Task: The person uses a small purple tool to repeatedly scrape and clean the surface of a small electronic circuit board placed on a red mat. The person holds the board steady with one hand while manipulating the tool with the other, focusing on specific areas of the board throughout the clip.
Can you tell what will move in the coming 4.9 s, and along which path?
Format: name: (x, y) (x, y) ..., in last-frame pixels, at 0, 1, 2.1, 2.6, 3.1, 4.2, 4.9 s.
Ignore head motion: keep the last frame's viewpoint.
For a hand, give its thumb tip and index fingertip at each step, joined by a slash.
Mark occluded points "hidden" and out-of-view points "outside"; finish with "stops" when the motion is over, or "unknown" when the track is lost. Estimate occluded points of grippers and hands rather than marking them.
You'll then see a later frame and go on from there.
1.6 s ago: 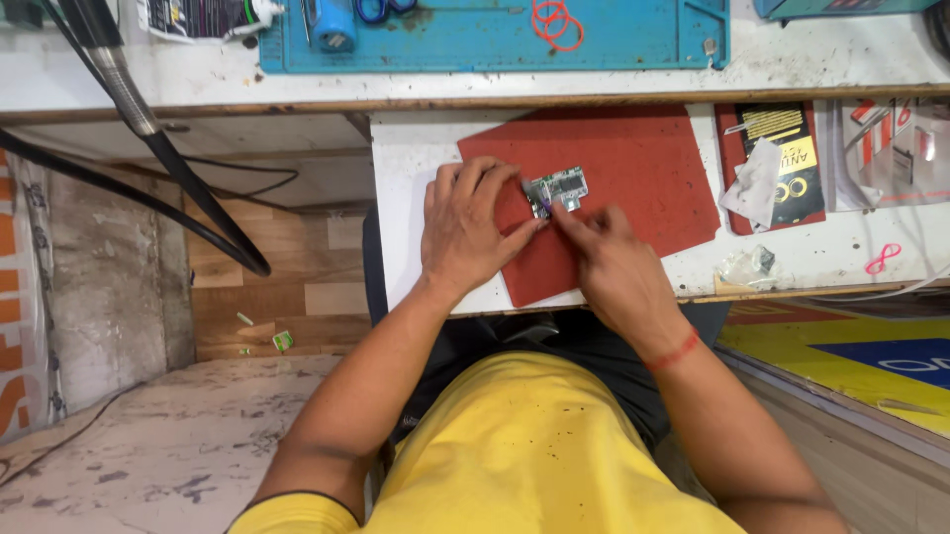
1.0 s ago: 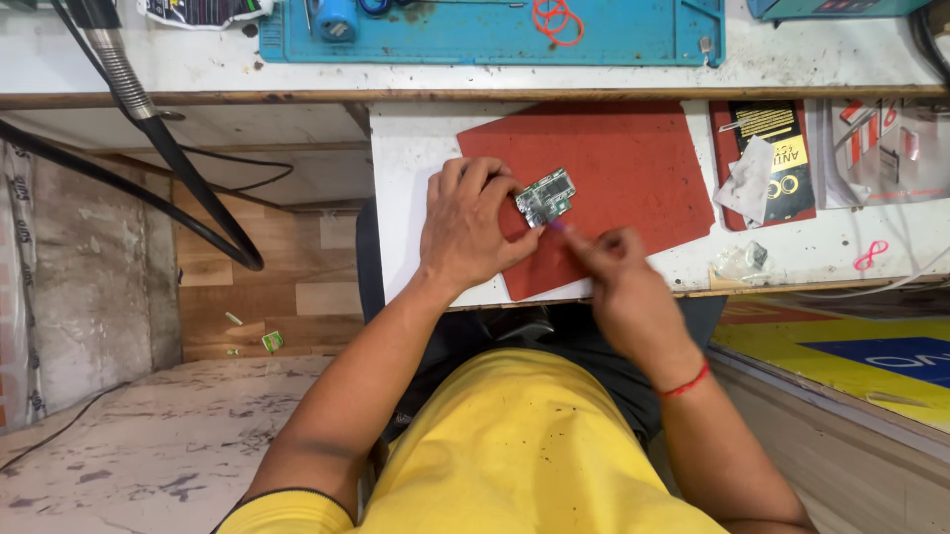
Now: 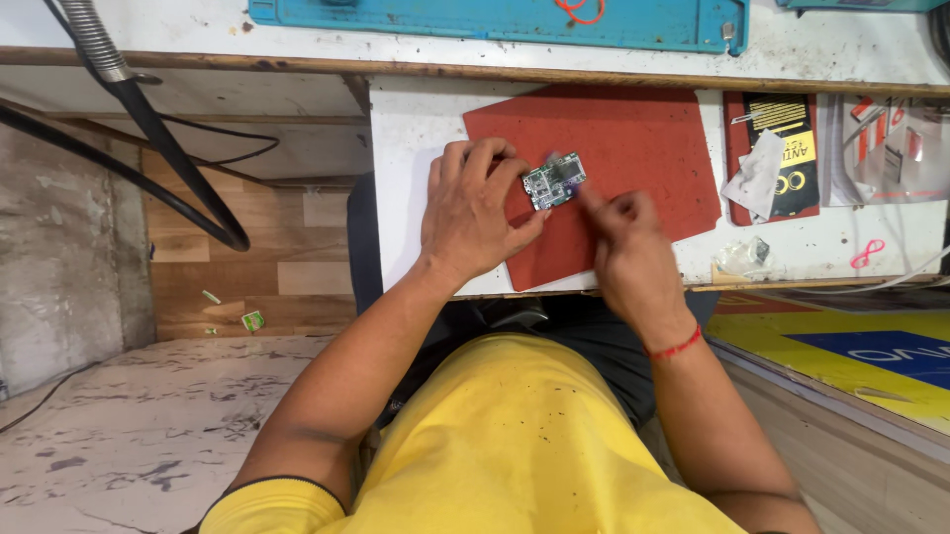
small purple brush: (572, 181) (571, 176) (562, 193) (572, 192) (574, 186) (563, 190) (538, 200)
right hand: (606, 232)/(579, 187) (608, 235)/(574, 183) (606, 234)/(568, 195) (611, 241)/(579, 191) (605, 234)/(581, 189) (609, 237)/(576, 191) (587, 246)/(547, 202)

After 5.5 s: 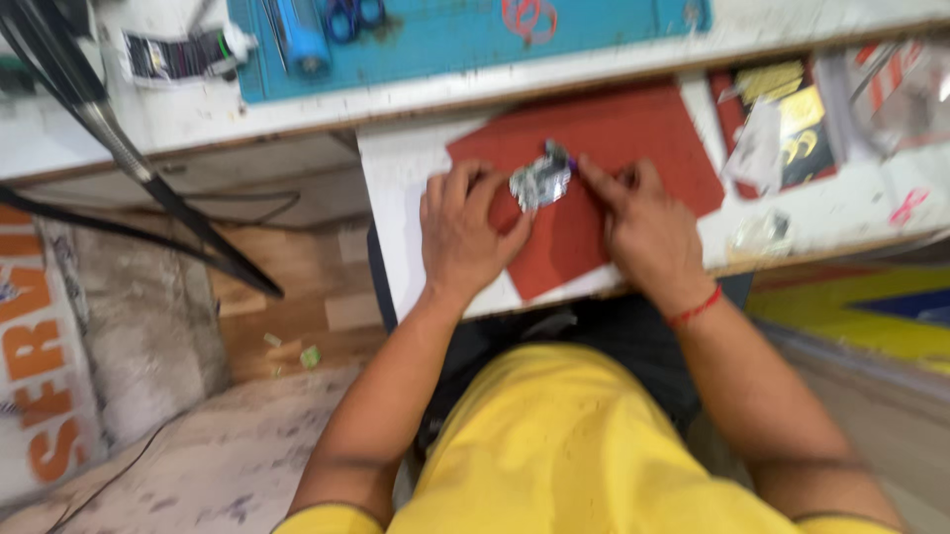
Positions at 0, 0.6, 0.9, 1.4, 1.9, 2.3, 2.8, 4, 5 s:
small purple brush: (570, 160) (536, 197) (544, 185) (543, 180) (541, 186) (540, 187) (554, 189) (558, 169) (557, 175)
right hand: (614, 204)/(582, 160) (585, 231)/(543, 197) (593, 223)/(556, 187) (594, 218)/(554, 180) (593, 223)/(553, 186) (588, 225)/(548, 186) (602, 231)/(560, 188) (602, 206)/(567, 167) (593, 220)/(560, 188)

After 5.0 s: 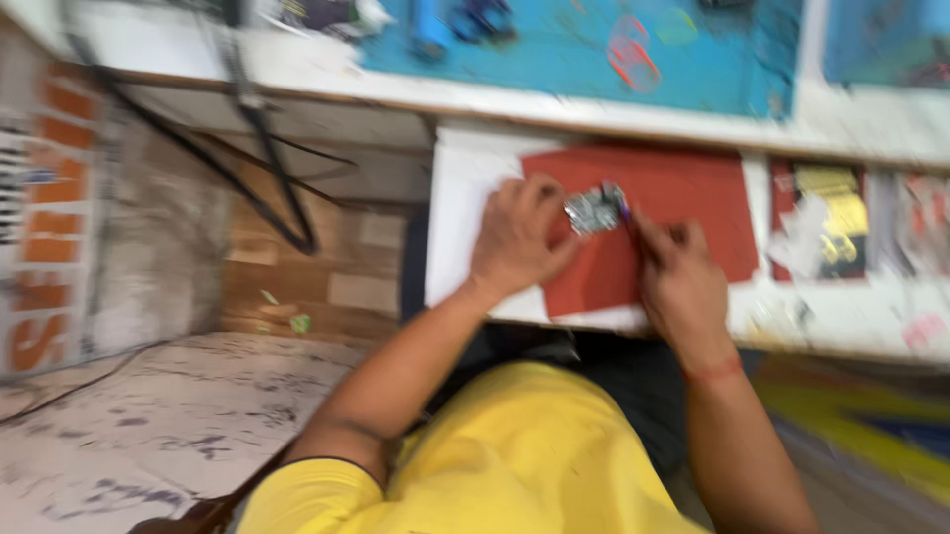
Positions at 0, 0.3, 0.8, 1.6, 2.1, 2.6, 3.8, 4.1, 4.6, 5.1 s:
small purple brush: (623, 209) (625, 202) (632, 196) (626, 203) (626, 201) (621, 204) (591, 219) (618, 186) (639, 190) (626, 207)
left hand: (584, 237)/(567, 196) (584, 238)/(573, 195) (586, 237)/(575, 196) (582, 241)/(573, 200) (587, 237)/(577, 196) (589, 237)/(576, 197) (584, 227)/(579, 171) (586, 232)/(578, 177) (592, 231)/(577, 188) (587, 227)/(577, 186)
right hand: (644, 260)/(623, 222) (647, 249)/(628, 208) (652, 248)/(635, 205) (649, 261)/(622, 214) (647, 257)/(619, 212) (653, 258)/(628, 211) (652, 245)/(614, 208) (660, 224)/(618, 194) (669, 248)/(642, 201) (646, 264)/(630, 209)

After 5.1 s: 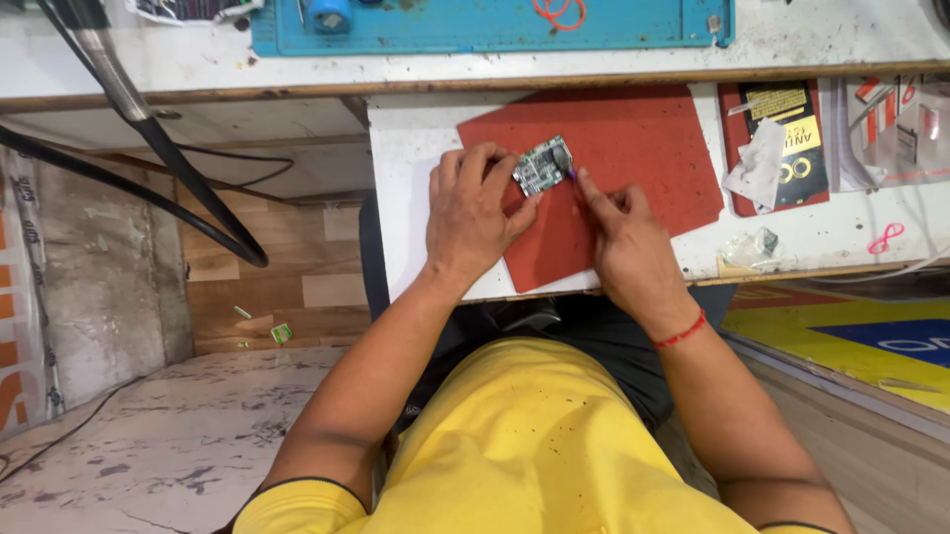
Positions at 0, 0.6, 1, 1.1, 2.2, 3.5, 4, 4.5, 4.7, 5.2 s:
small purple brush: (572, 172) (552, 193) (572, 172) (543, 201) (561, 198) (586, 164) (578, 167) (579, 173) (579, 170) (578, 163)
small green circuit board: (542, 166) (550, 174) stops
left hand: (536, 201)/(517, 159) (536, 214)/(522, 170) (537, 215)/(521, 174) (537, 216)/(522, 172) (534, 216)/(520, 171) (542, 212)/(524, 171) (538, 212)/(521, 172) stops
right hand: (602, 228)/(576, 174) (598, 242)/(563, 191) (601, 232)/(567, 184) (594, 239)/(556, 193) (603, 231)/(575, 189) (618, 217)/(597, 166) (611, 213)/(593, 166) (618, 219)/(594, 175) (614, 213)/(592, 168) (615, 206)/(589, 161)

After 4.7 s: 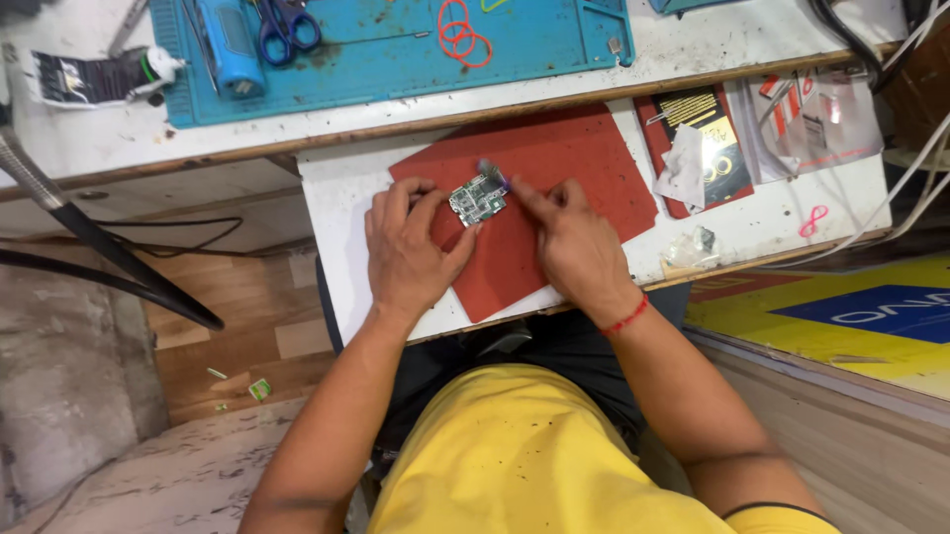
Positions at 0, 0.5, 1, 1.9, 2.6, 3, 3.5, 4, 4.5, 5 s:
small purple brush: (503, 182) (501, 176) (508, 183) (478, 196) (489, 205) (476, 220) (507, 214) (497, 205) (500, 210) (483, 214)
right hand: (545, 219)/(515, 179) (544, 213)/(511, 173) (543, 224)/(517, 183) (539, 213)/(489, 195) (541, 229)/(499, 197) (532, 250)/(490, 219) (551, 250)/(514, 212) (543, 242)/(508, 203) (539, 246)/(509, 207) (531, 257)/(488, 214)

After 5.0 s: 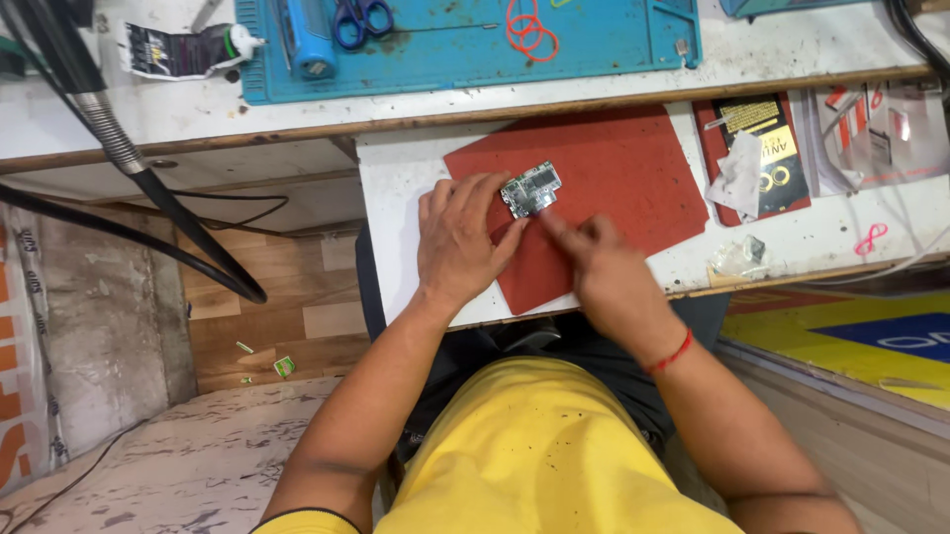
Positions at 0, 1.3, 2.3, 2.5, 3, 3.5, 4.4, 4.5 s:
small purple brush: (539, 212) (569, 180) (569, 176) (559, 194) (544, 210) (579, 210) (550, 221) (549, 222)
right hand: (583, 258)/(545, 212) (602, 219)/(574, 175) (615, 212)/(581, 174) (603, 224)/(566, 192) (582, 251)/(554, 207) (592, 249)/(591, 201) (569, 257)/(563, 216) (570, 257)/(564, 216)

